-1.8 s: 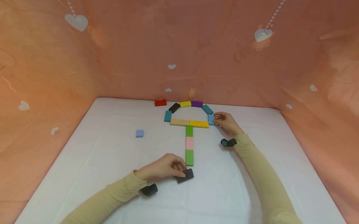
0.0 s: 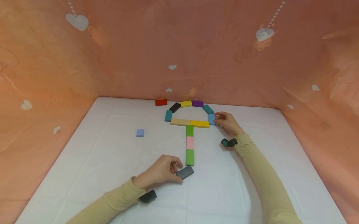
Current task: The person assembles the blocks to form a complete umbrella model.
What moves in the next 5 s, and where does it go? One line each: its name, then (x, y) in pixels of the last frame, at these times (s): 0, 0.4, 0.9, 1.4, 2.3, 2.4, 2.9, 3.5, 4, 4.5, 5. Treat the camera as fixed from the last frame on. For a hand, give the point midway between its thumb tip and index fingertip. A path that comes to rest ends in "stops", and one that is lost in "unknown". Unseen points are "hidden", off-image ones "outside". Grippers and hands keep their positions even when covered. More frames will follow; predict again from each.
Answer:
left hand: (181, 176) (180, 177) (181, 177) (181, 177) (161, 115) (159, 111) (153, 101) (155, 102) (160, 103) (160, 105) (156, 106)

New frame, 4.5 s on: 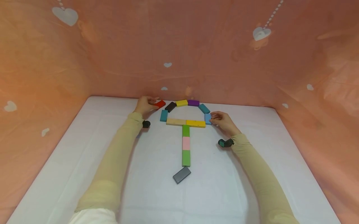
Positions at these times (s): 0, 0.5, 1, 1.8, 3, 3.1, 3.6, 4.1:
red rectangular block: (159, 105) (156, 106) (153, 102) (162, 116) (163, 170) (163, 171) stops
left hand: (155, 104) (152, 106) (149, 104) (156, 114) (160, 164) (160, 165) (160, 167) (159, 171)

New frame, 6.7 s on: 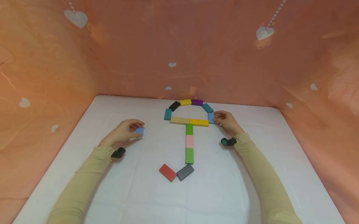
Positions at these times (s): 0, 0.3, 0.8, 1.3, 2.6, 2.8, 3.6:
small light blue square block: (140, 131) (139, 131) (140, 131) (147, 134) (159, 158) stops
left hand: (141, 131) (140, 131) (140, 131) (147, 135) (160, 159) stops

